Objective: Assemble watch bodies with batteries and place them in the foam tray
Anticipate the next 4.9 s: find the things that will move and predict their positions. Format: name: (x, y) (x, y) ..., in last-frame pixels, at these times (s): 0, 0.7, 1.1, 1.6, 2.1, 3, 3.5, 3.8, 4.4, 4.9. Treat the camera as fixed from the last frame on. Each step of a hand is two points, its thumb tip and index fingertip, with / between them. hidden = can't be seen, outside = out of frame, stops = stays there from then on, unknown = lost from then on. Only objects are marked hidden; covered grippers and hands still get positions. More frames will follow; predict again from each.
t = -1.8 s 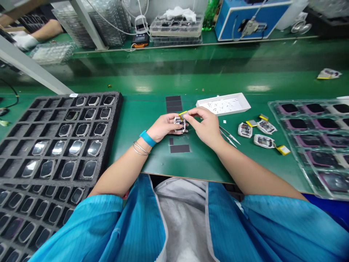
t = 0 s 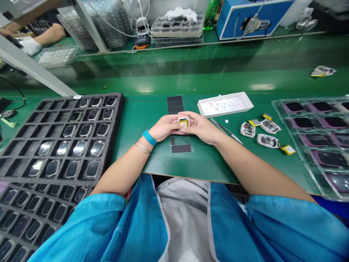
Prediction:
silver watch body with yellow-edged battery: (184, 123) (183, 125) (184, 124) (181, 121) (172, 111) (162, 106) stops
left hand: (189, 127)/(190, 121) (189, 128)/(189, 123) (189, 128)/(189, 123) (184, 117)/(187, 116) (177, 117)/(172, 102) (168, 111)/(156, 98) (167, 110)/(154, 99) (167, 110)/(153, 100) (167, 110)/(158, 105) (167, 110)/(159, 105)
right hand: (180, 132)/(177, 115) (178, 134)/(174, 117) (178, 133)/(174, 118) (177, 125)/(176, 116) (186, 110)/(190, 105) (186, 112)/(189, 109) (183, 115)/(185, 114) stops

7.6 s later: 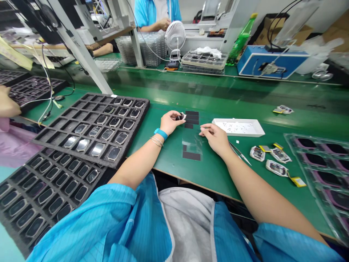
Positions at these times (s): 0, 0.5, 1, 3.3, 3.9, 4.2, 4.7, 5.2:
silver watch body with yellow-edged battery: (284, 110) (284, 110) (284, 110) (260, 88) (220, 117) (219, 117) (221, 118) (222, 117)
left hand: (186, 122)/(180, 117) (185, 121)/(180, 117) (186, 121)/(180, 117) (192, 130)/(187, 114) (205, 130)/(202, 120) (206, 131)/(203, 121) (205, 130)/(201, 121) (202, 128)/(199, 119)
right hand: (200, 127)/(200, 128) (200, 128)/(200, 128) (200, 128)/(200, 128) (237, 99)/(241, 92) (198, 129)/(200, 129) (196, 131)/(198, 132) (196, 132)/(198, 133) (229, 122)/(227, 123)

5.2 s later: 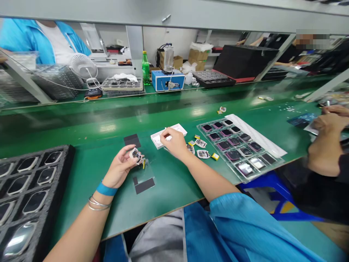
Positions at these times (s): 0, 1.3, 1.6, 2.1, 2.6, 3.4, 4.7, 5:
silver watch body with yellow-edged battery: (136, 156) (136, 155) (136, 156) (134, 155) (136, 155) (130, 152) (131, 158) (131, 159)
left hand: (138, 158)/(134, 147) (139, 160)/(136, 150) (140, 160)/(136, 150) (136, 159)/(134, 148) (138, 162)/(135, 149) (131, 157)/(130, 147) (131, 154)/(130, 152) (132, 155)/(131, 153)
right hand: (160, 137)/(159, 139) (142, 155)/(140, 155) (143, 155)/(140, 156) (141, 154)/(141, 155) (143, 155)/(142, 156) (136, 162)/(140, 156) (137, 176)/(136, 178) (137, 176)/(137, 178)

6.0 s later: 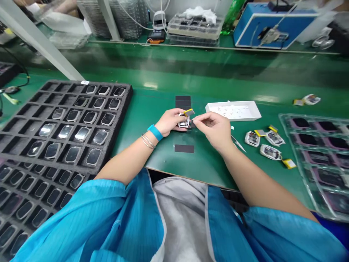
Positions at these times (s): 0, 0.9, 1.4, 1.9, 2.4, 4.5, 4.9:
silver watch body with yellow-edged battery: (184, 122) (185, 126) (183, 124) (187, 123) (188, 118) hidden (69, 98)
silver watch body with yellow-edged battery: (311, 100) (311, 100) (311, 100) (311, 100) (311, 100) (268, 89) (220, 101)
left hand: (188, 118)/(188, 114) (190, 122)/(189, 120) (189, 121)/(189, 118) (192, 126)/(194, 118) (190, 117)/(193, 111) unknown
right hand: (192, 120)/(196, 122) (187, 126)/(196, 121) (189, 124)/(193, 117) (195, 116)/(194, 117) (191, 122)/(189, 122) (261, 84)/(277, 82) (211, 106)/(223, 92)

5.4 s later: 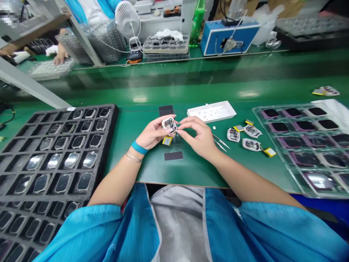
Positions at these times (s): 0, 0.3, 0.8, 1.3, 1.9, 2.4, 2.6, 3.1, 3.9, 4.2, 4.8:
silver watch body with yellow-edged battery: (170, 125) (172, 129) (173, 129) (173, 128) (167, 126) (174, 135) (176, 138) (174, 138) (173, 150) (173, 149) (168, 148)
left hand: (173, 132)/(175, 118) (177, 139)/(176, 122) (178, 141)/(175, 123) (173, 134)/(172, 120) (173, 131)/(169, 119) (177, 139)/(178, 128) (178, 140)/(181, 130) (180, 134)/(181, 129) (177, 143)/(181, 140) stops
right hand: (178, 129)/(179, 130) (176, 133)/(176, 133) (176, 134)/(176, 134) (211, 107)/(209, 109) (179, 133)/(181, 126) (182, 137)/(179, 133) (179, 132)/(179, 131) (177, 127)/(177, 127) (182, 152)/(180, 152) (182, 152)/(180, 153) (189, 152)/(189, 155)

